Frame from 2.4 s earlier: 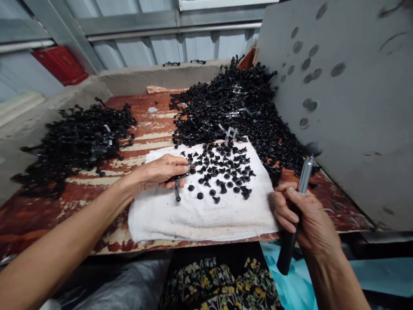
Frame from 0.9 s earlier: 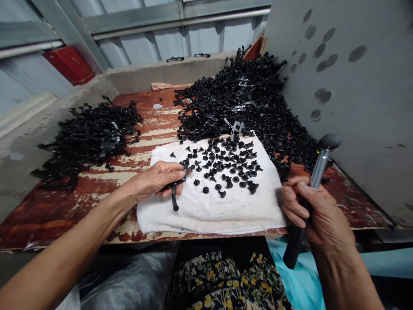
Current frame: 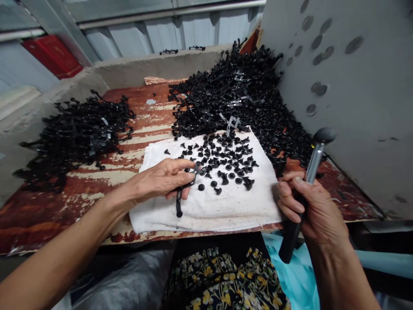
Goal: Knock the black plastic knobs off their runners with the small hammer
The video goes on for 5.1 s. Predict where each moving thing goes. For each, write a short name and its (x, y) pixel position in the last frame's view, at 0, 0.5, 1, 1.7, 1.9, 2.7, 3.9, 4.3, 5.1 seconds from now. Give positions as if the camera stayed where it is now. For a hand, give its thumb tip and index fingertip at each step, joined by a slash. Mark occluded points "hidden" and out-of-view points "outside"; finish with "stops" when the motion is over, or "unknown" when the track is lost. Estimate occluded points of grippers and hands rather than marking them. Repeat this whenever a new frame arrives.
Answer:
small hammer with yellow and black tips: (308, 183) (308, 182) (309, 181) (307, 182) (305, 182) (305, 183) (305, 182) (305, 182) (261, 184)
black plastic lattice runner with knobs: (183, 186) (191, 184) (192, 187) (171, 194) (171, 194) (171, 193) (170, 194) (170, 194) (166, 193)
left hand: (201, 179)/(200, 174) (213, 177)/(211, 170) (212, 180)/(209, 175) (188, 184)/(177, 196) (187, 183)/(178, 198) (187, 182)/(178, 198) (187, 184)/(177, 197) (187, 184)/(175, 198) (185, 184)/(171, 196)
right hand: (293, 180)/(289, 179) (293, 179)/(290, 179) (295, 179)/(290, 178) (292, 179)/(289, 179) (291, 180)/(288, 179) (289, 181)/(287, 179) (290, 180)/(287, 179) (290, 181)/(287, 179) (260, 195)/(251, 175)

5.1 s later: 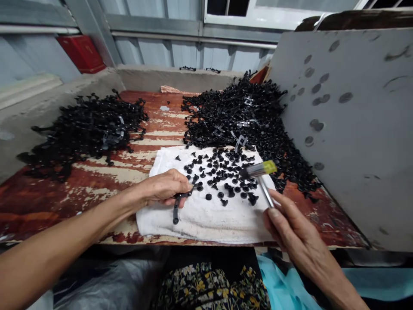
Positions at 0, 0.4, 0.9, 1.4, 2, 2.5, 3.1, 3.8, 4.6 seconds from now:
small hammer with yellow and black tips: (269, 201) (228, 191) (227, 190) (239, 190) (228, 193) (237, 187) (239, 200) (258, 215) (257, 214)
black plastic lattice runner with knobs: (180, 196) (179, 196) (179, 196) (179, 196) (180, 197) (189, 206) (201, 215) (193, 197) (195, 197)
left hand: (199, 191)/(183, 200) (195, 191)/(182, 198) (195, 189)/(182, 200) (194, 189)/(181, 199) (194, 190)/(181, 202) (201, 201)/(185, 214) (199, 209)/(193, 205) (198, 191)/(192, 195) (198, 190)/(194, 193)
right hand: (268, 211)/(260, 191) (244, 212)/(222, 185) (244, 211)/(223, 183) (248, 212)/(228, 181) (245, 215)/(221, 184) (227, 198)/(224, 190) (224, 205)/(230, 212) (248, 214)/(250, 223) (248, 215)/(246, 221)

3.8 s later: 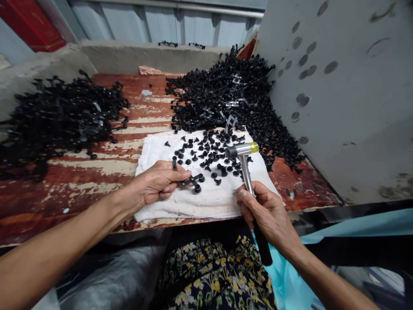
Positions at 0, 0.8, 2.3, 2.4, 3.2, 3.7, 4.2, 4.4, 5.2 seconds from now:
small hammer with yellow and black tips: (249, 188) (248, 187) (243, 193) (244, 193) (230, 184) (230, 184) (250, 190) (249, 193) (245, 193)
right hand: (239, 188)/(242, 197) (240, 189)/(238, 196) (248, 203)/(238, 178) (248, 202)/(238, 177) (248, 202)/(230, 177) (250, 204)/(233, 177) (255, 203)/(249, 176) (253, 204)/(248, 180) (250, 206)/(242, 181)

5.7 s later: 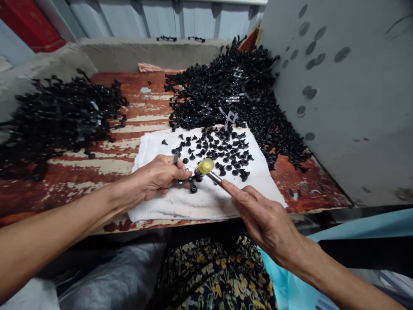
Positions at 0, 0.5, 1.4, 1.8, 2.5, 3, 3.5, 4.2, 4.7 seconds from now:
small hammer with yellow and black tips: (227, 188) (249, 188) (226, 184) (247, 192) (265, 206) (267, 206) (266, 206) (273, 196) (278, 198)
black plastic lattice runner with knobs: (185, 177) (186, 178) (185, 178) (186, 174) (211, 202) stops
left hand: (192, 174)/(185, 171) (193, 173)/(185, 170) (192, 174)/(185, 172) (195, 169)/(187, 171) (224, 191)/(209, 200) (226, 190)/(213, 197) (228, 191)/(212, 198) (218, 192)/(205, 198) (219, 192)/(206, 200)
right hand: (243, 204)/(224, 181) (251, 206)/(236, 177) (247, 204)/(227, 178) (258, 208)/(241, 181) (269, 214)/(261, 190) (269, 214)/(260, 190) (269, 215)/(260, 190) (281, 216)/(267, 185) (282, 219)/(277, 185)

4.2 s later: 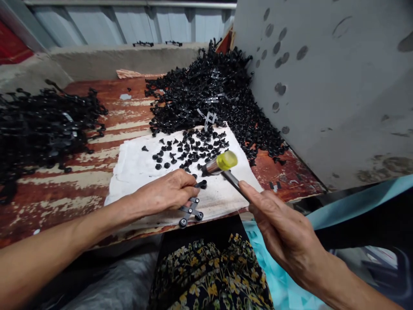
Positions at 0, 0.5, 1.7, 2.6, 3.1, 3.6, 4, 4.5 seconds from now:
small hammer with yellow and black tips: (245, 192) (249, 194) (223, 191) (233, 191) (239, 193) (239, 195) (239, 194) (231, 183)
black plastic lattice runner with knobs: (192, 205) (192, 205) (206, 227) (179, 197) (184, 190) stops
left hand: (198, 194)/(186, 201) (199, 194)/(186, 203) (213, 216)/(200, 227) (192, 188)/(180, 196) (193, 184)/(185, 193) (192, 184)/(184, 194) (194, 184)/(180, 196) (191, 184)/(173, 196)
right hand: (255, 210)/(237, 182) (257, 214)/(244, 182) (214, 204)/(218, 204) (223, 192)/(223, 205) (232, 194)/(223, 199) (231, 194)/(222, 198) (232, 194)/(222, 199) (237, 197)/(219, 168)

